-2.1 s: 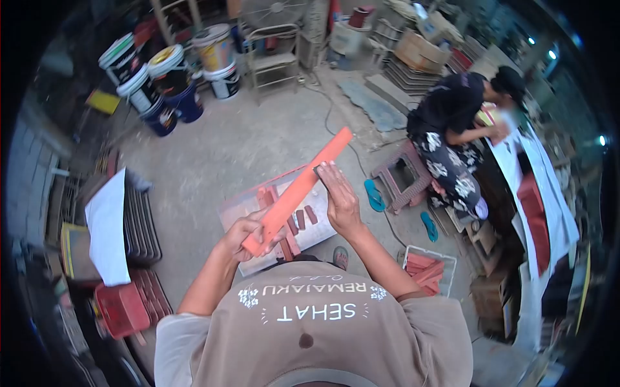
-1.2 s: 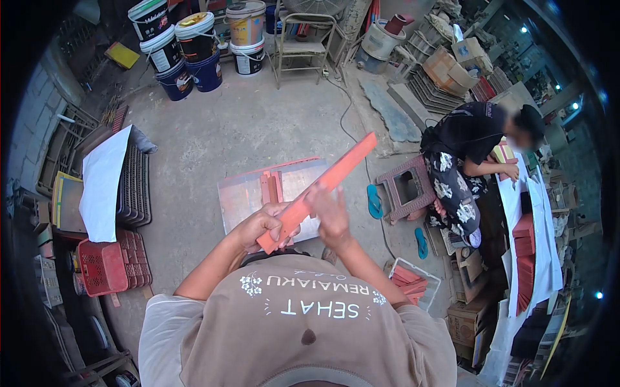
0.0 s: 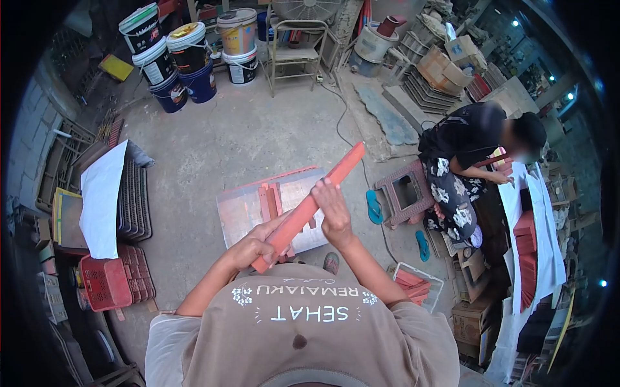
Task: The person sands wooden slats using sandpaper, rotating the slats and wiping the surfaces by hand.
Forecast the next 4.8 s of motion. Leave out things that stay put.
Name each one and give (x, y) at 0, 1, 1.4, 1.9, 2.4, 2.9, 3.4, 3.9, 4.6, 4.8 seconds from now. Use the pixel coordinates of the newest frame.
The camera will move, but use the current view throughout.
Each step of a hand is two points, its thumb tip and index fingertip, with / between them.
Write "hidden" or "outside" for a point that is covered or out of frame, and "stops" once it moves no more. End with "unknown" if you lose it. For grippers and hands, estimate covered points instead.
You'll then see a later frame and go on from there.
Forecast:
long red-orange wooden slat: (309, 206) (312, 208) (313, 214) (312, 213) (312, 200) (311, 204) (320, 202) (352, 198) (377, 204) (378, 210)
left hand: (271, 260)/(296, 208) (254, 267)/(288, 223) (256, 271)/(291, 227) (265, 265)/(297, 221) (261, 249)/(288, 213) (259, 249)/(284, 218) (278, 247)/(299, 215) (313, 248)/(329, 211) (337, 242)/(352, 216) (339, 243)/(356, 220)
right hand: (328, 207)/(315, 187) (367, 185)/(366, 153) (380, 176)/(377, 147) (361, 192)/(351, 163) (304, 227)/(294, 206) (302, 232)/(293, 215) (319, 217)/(322, 194) (343, 232)/(334, 215) (360, 231)/(361, 211) (380, 218)/(383, 197)

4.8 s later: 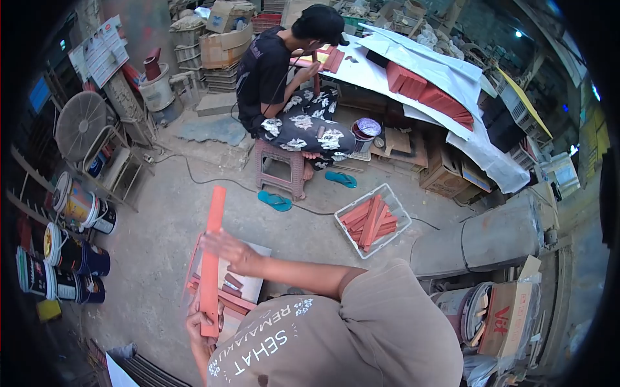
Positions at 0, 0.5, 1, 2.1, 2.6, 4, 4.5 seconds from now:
long red-orange wooden slat: (210, 261) (205, 273) (200, 288) (182, 270) (183, 274) (186, 282) (194, 297)
left hand: (207, 319)/(209, 283) (206, 336)/(206, 289) (208, 357)/(202, 307) (199, 324)/(188, 281) (179, 293)/(186, 275) (187, 303)/(192, 281) (211, 348)/(199, 301)
right hand: (224, 259)/(203, 249) (230, 260)/(201, 257) (232, 220)/(202, 204) (213, 288)/(182, 288) (214, 292)/(184, 291) (212, 289)/(184, 296) (212, 239)/(181, 236)

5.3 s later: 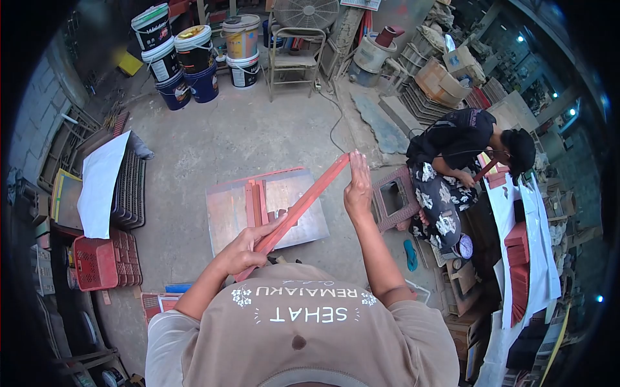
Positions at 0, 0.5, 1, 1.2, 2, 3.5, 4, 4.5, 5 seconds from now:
long red-orange wooden slat: (294, 215) (287, 216) (285, 206) (286, 201) (269, 179) (299, 182) (307, 191) (278, 190) (280, 198)
small dark sandpaper piece: hidden hidden hidden hidden hidden hidden (372, 135) (326, 142) (326, 157)
left hand: (258, 263)/(283, 216) (251, 266)/(277, 221) (263, 250)/(280, 208) (266, 243)/(280, 202) (257, 178)/(273, 180) (253, 216)/(288, 202) (251, 229)/(288, 216) (276, 188)/(285, 198) (274, 196)/(279, 217)
right hand: (357, 181)/(352, 153) (353, 177)/(348, 150) (314, 202)/(308, 173) (306, 213)/(294, 186) (287, 233)/(260, 218) (337, 176)/(334, 145) (368, 144)/(373, 130) (334, 168)/(324, 142) (335, 179)/(319, 158)

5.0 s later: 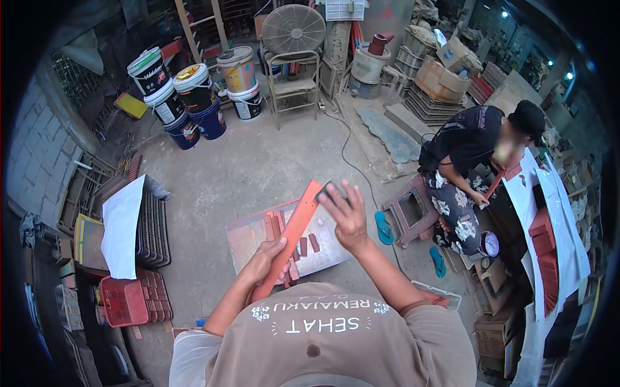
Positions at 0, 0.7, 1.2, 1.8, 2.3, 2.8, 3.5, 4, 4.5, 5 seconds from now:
long red-orange wooden slat: (290, 238) (289, 245) (285, 239) (291, 229) (288, 236) (290, 245) (276, 241) (274, 231) (278, 230) (276, 225)
small dark sandpaper piece: (328, 193) (329, 193) (313, 226) (334, 196) (328, 216) (322, 235) (281, 246) (281, 254) (280, 258) (277, 244)
left hand: (283, 237)/(291, 255) (280, 250)/(286, 265) (275, 238)/(283, 259) (282, 241)/(286, 254) (281, 251)/(280, 248) (281, 254)/(287, 249) (270, 237)/(282, 234) (266, 220)/(275, 219) (272, 223)/(281, 219) (269, 218)/(278, 216)
right hand: (341, 212)/(321, 195) (329, 212)/(320, 196) (318, 241)/(300, 221) (335, 211)/(335, 188) (347, 210)/(342, 185) (303, 242)/(298, 228) (293, 258)/(274, 247) (287, 265)/(270, 254) (281, 270)/(267, 259) (292, 256)/(266, 247)

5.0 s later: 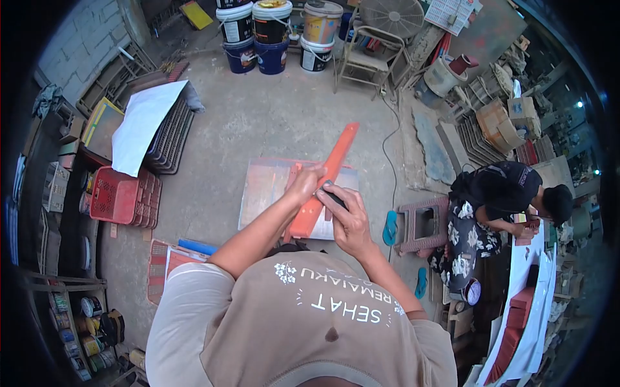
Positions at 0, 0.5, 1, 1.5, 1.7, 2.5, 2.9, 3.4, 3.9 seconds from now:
long red-orange wooden slat: (326, 177) (327, 178) (334, 184) (336, 198) (336, 197) (329, 174) (308, 167) (305, 165) (282, 145)
small dark sandpaper piece: (332, 195) (333, 197) (353, 179) (401, 165) (406, 171) (368, 189) (340, 202) (338, 203) (342, 197)
left hand: (324, 167)/(332, 170) (324, 164)/(335, 172) (326, 196)/(343, 172) (315, 220)/(345, 190) (316, 221)/(343, 188) (328, 169)/(334, 174) (315, 160)/(315, 164) (309, 159)/(310, 162) (295, 155)/(279, 133)
right hand: (339, 214)/(321, 194) (333, 212)/(320, 192) (355, 196)/(346, 174) (399, 182)/(397, 157) (408, 176)/(411, 156) (335, 218)/(322, 196) (339, 216)/(329, 195) (329, 216)/(325, 198) (333, 212)/(330, 192)

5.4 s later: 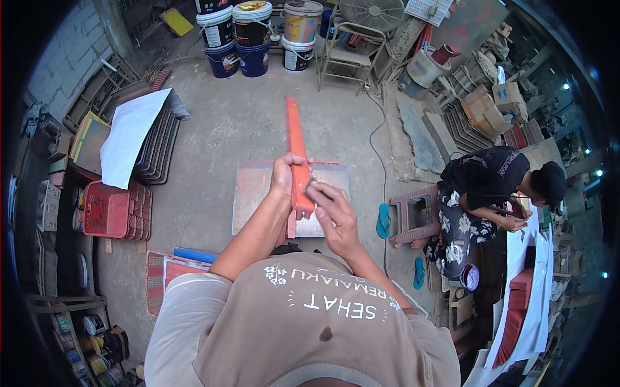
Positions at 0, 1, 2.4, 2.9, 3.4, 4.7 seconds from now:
long red-orange wooden slat: (297, 155) (294, 152) (305, 149) (301, 150) (305, 155) (306, 165)
left hand: (298, 156)/(305, 160) (284, 148)/(299, 155) (294, 144)/(306, 152) (288, 146)/(301, 153) (289, 148)/(302, 157) (277, 190)/(302, 178)
right hand: (319, 209)/(312, 190) (286, 193)/(268, 171) (300, 193)/(283, 166) (294, 192)/(277, 165) (296, 192)/(281, 164) (305, 192)/(298, 165)

